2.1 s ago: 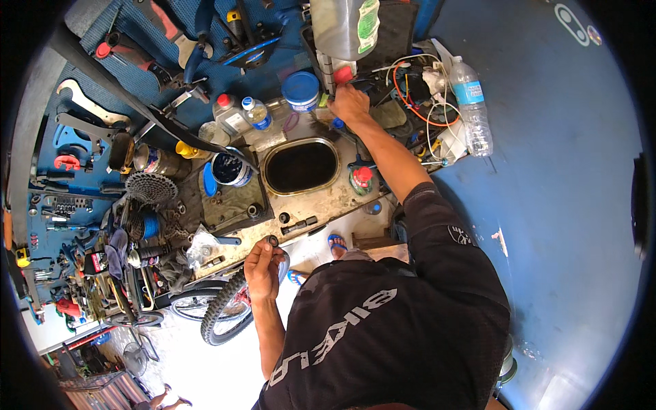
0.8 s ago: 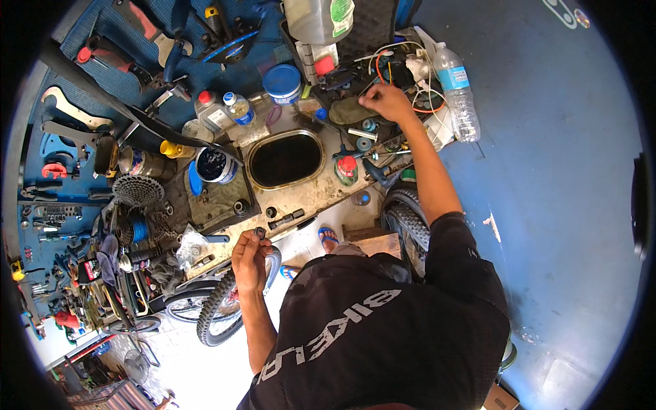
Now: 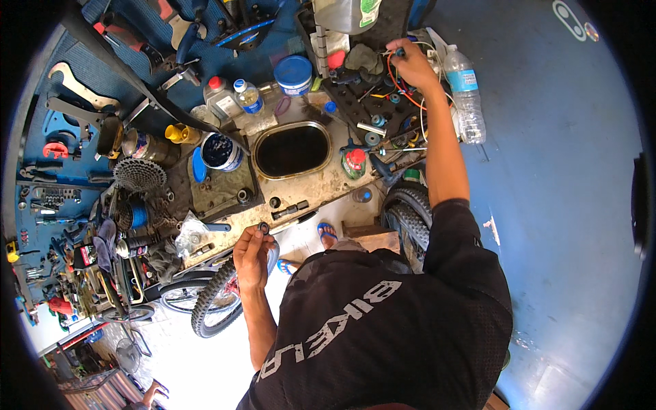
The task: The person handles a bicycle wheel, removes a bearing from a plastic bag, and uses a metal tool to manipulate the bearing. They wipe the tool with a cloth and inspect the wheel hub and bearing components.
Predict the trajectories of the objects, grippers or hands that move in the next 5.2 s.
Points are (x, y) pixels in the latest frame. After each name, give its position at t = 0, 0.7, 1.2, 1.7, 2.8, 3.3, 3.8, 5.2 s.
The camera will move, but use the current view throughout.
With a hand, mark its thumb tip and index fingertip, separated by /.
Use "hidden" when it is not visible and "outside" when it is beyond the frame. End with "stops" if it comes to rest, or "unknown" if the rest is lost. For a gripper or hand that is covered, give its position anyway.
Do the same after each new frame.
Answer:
black sealed bearing: (263, 228) (276, 177) (259, 194) (257, 199) (257, 214) (264, 219) hidden (261, 196)
blue bearing press adapter: (400, 52) (278, 189) (228, 231) (218, 247) (431, 90) (360, 109) stops
left hand: (258, 232)/(262, 229) (263, 188)/(272, 177) (247, 203)/(254, 192) (253, 209)/(253, 197) (245, 219)/(252, 213) (253, 223)/(260, 220) unknown
right hand: (391, 57)/(391, 43) (301, 185)/(296, 158) (265, 213)/(265, 185) (263, 220)/(257, 193) (428, 88)/(429, 77) (361, 107)/(361, 101) (365, 96)/(377, 90) (271, 211)/(264, 185)

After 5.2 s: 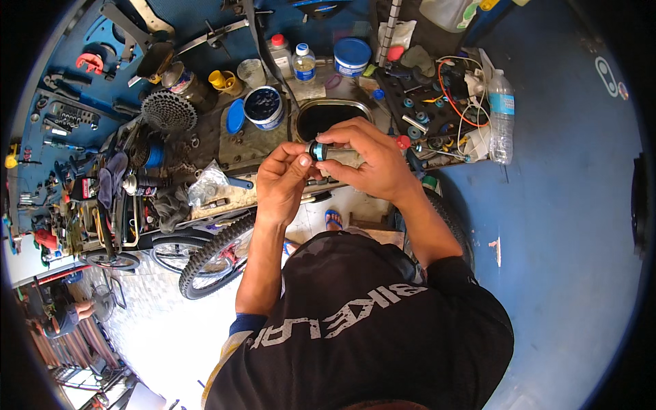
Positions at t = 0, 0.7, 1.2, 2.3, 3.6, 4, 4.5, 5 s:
black sealed bearing: (313, 152) (304, 159) (278, 160) (224, 195) (202, 213) (229, 218) (206, 218) (199, 221)
blue bearing press adapter: (320, 152) (307, 162) (284, 163) (257, 199) (262, 192) (257, 187) (233, 193) (222, 194)
left hand: (303, 157)/(308, 150) (296, 167)/(296, 155) (278, 174)/(271, 154) (200, 202)/(228, 189) (175, 216)/(198, 212) (203, 223)/(224, 213) (181, 222)/(206, 216) (169, 223)/(198, 214)
right hand: (323, 166)/(324, 139) (310, 176)/(309, 149) (354, 184)/(360, 170) (263, 215)/(250, 184) (263, 209)/(257, 169) (234, 202)/(239, 191) (200, 211)/(205, 202) (195, 207)/(197, 206)

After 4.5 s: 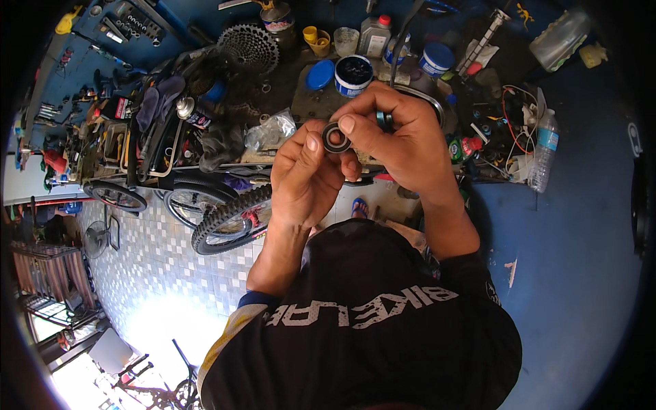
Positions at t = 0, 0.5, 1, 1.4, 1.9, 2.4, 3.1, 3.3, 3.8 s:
black sealed bearing: (336, 137) (337, 135) (340, 140) (342, 134) (343, 130) (340, 133) (343, 134) (346, 135) (376, 150)
blue bearing press adapter: (384, 120) (386, 114) (386, 117) (389, 111) (391, 109) (387, 112) (412, 122) (417, 124) (428, 129)
left hand: (300, 134)/(332, 137) (290, 129)/(333, 129) (295, 131)/(336, 133) (299, 124)/(341, 125) (300, 117)/(342, 118) (300, 120)/(339, 119) (305, 122)/(342, 124) (308, 125)/(343, 125) (357, 135)/(372, 144)
right hand: (340, 126)/(338, 122) (349, 117)/(339, 119) (353, 119)/(342, 124) (353, 116)/(344, 118) (351, 114)/(348, 115) (348, 118)/(345, 116) (353, 116)/(344, 120) (357, 115)/(348, 122) (404, 128)/(398, 113)

